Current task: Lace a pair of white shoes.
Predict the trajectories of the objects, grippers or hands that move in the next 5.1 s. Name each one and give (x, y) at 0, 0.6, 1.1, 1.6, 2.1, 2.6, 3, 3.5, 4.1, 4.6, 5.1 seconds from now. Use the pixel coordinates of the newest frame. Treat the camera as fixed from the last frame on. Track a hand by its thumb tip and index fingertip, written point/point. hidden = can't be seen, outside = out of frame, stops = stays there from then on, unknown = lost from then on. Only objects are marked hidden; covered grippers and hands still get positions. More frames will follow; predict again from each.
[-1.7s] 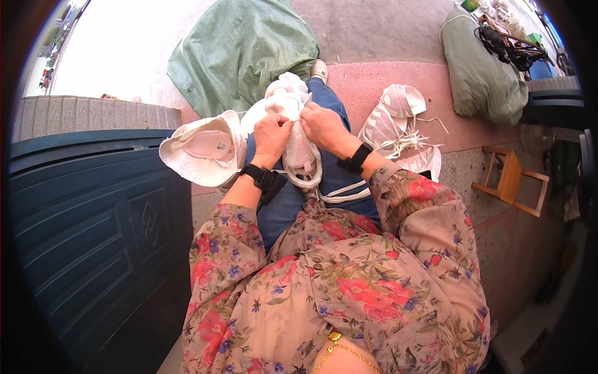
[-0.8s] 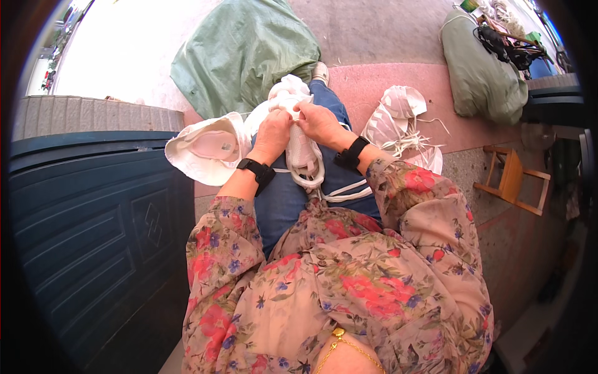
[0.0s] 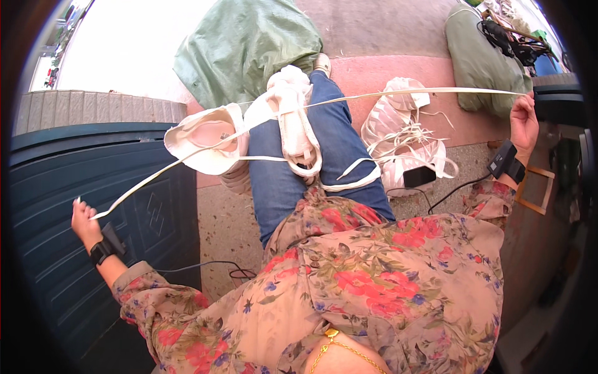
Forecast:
flat white shoelace: (292, 110) (294, 110) (292, 110) (286, 116) (287, 114) (292, 111) (292, 111) (283, 116) (300, 112) (295, 116) (305, 129)
left hand: (76, 199)/(77, 198) (289, 119)/(291, 120) (288, 113)/(291, 113) (268, 137)/(272, 141) (269, 120)/(269, 120) (276, 117)/(275, 112) (283, 122)/(275, 121) (278, 123)/(276, 119) (283, 124)/(277, 118) (277, 115)/(284, 102) (276, 109)/(282, 97)
right hand: (531, 99)/(528, 89) (309, 122)/(306, 120) (304, 113)/(303, 111) (294, 120)/(307, 117) (304, 116)/(303, 116) (303, 114)/(299, 112) (306, 115)/(303, 113) (299, 122)/(296, 118) (544, 77)/(546, 90) (301, 130)/(312, 129) (340, 140)/(349, 132)

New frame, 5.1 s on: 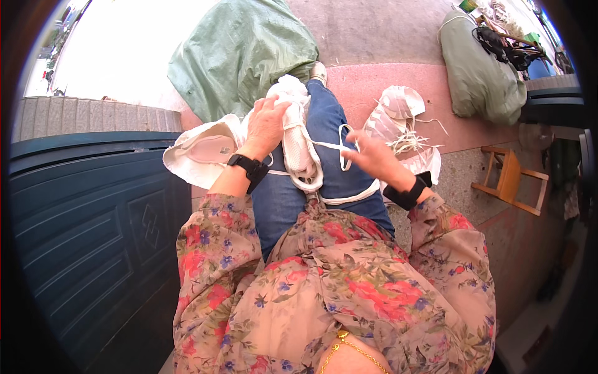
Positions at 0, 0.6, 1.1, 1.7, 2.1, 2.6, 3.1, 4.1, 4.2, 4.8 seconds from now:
flat white shoelace: (310, 140) (287, 133) (286, 129) (303, 138) (300, 131) (292, 141) (298, 130) (308, 126) (312, 130) (315, 131)
left hand: (282, 119)/(289, 107) (284, 133)/(282, 124) (287, 132)/(284, 133) (303, 155)/(308, 145) (323, 161)/(323, 156) (294, 149)/(295, 147) (271, 126)/(272, 121) (298, 112)/(299, 112) (298, 120)/(298, 119) (289, 113)/(290, 108)
right hand: (344, 152)/(352, 145) (295, 133)/(297, 134) (297, 136)/(297, 136) (319, 165)/(324, 166) (327, 135)/(316, 137) (297, 141)/(291, 142) (319, 122)/(308, 127) outside unknown

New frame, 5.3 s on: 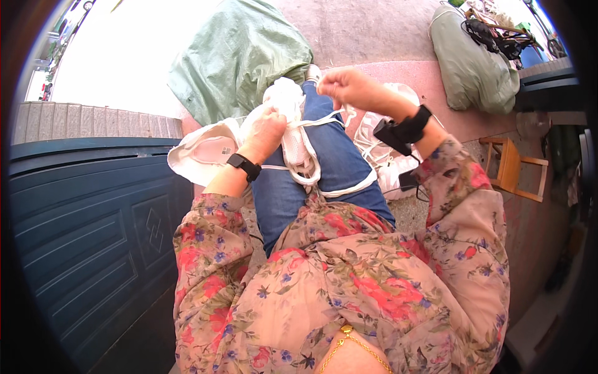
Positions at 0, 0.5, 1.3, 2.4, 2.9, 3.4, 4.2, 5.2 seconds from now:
flat white shoelace: (304, 123) (294, 124) (325, 131) (288, 121) (295, 84) (305, 111) (289, 123) (291, 123)
left hand: (279, 125)/(280, 123) (279, 116)/(277, 114) (302, 118)/(302, 116) (262, 124)/(262, 124) (305, 79)/(310, 72) (101, 127)/(103, 135) (277, 140)/(281, 141) (280, 127)/(277, 129)
right hand: (319, 91)/(319, 95) (306, 127)/(307, 126) (306, 154)/(309, 152) outside unknown

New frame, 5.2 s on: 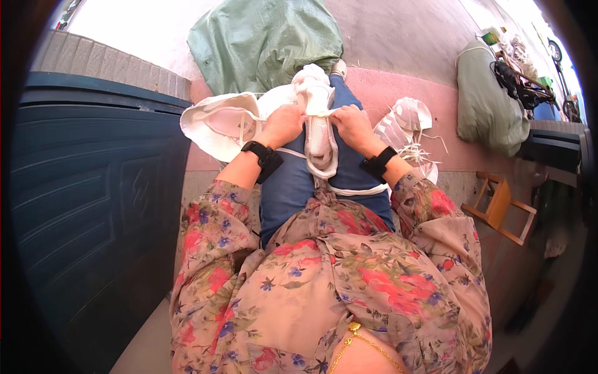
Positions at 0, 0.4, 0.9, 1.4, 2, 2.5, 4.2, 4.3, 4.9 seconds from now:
flat white shoelace: (318, 115) (323, 113) (320, 114) (335, 110) (324, 103) (339, 115) (338, 100) (336, 108) (316, 118)
left hand: (307, 116)/(302, 117) (313, 116)/(304, 119) (308, 123)/(309, 117) (325, 114)/(322, 110) (321, 102)/(319, 98) (297, 98)/(298, 94) (333, 87)/(334, 90) (236, 31)/(245, 40) (291, 117)/(293, 122)
right hand: (333, 120)/(335, 121) (338, 118)/(341, 118) (336, 124)/(337, 121) (332, 120)/(330, 118) (334, 113)/(332, 111) (517, 74)/(515, 91) unknown

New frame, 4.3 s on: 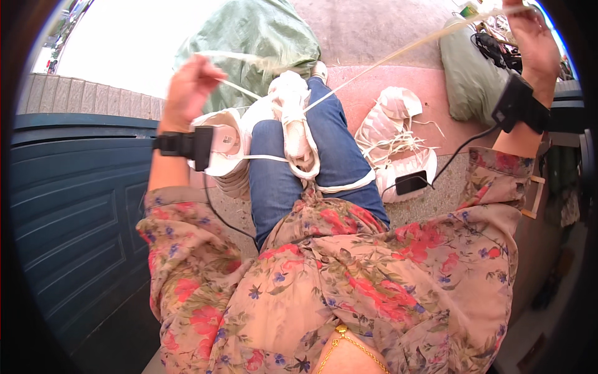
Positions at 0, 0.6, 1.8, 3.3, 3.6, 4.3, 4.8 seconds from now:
flat white shoelace: (299, 112) (295, 124) (296, 121) (305, 110) (299, 106) (309, 121) hidden
left hand: (198, 57)/(208, 64) (270, 128)/(273, 132) (286, 134)/(280, 138) (301, 108)/(298, 100) (299, 103)/(293, 93) (290, 102)/(284, 103) (279, 110)/(280, 106)

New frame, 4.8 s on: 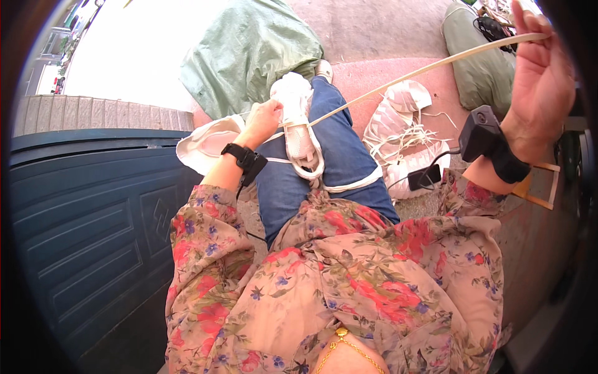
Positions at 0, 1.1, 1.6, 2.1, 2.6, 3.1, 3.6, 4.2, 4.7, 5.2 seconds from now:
white mesh shoe upper: (299, 136) (292, 139) (298, 139) (282, 145) (282, 145) (282, 145) (282, 145) (306, 133) (306, 139) (308, 139)
flat white shoelace: hidden (296, 125) (291, 127) (294, 128) (289, 126) (243, 50) (247, 84) (303, 120) stops
left hand: (284, 111)/(284, 108) (272, 122)/(273, 109) (293, 123)/(298, 122) (260, 108)/(267, 117) (162, 75)/(172, 68) outside outside (286, 130)/(285, 130) (293, 133)/(293, 135) (296, 130)/(293, 133)

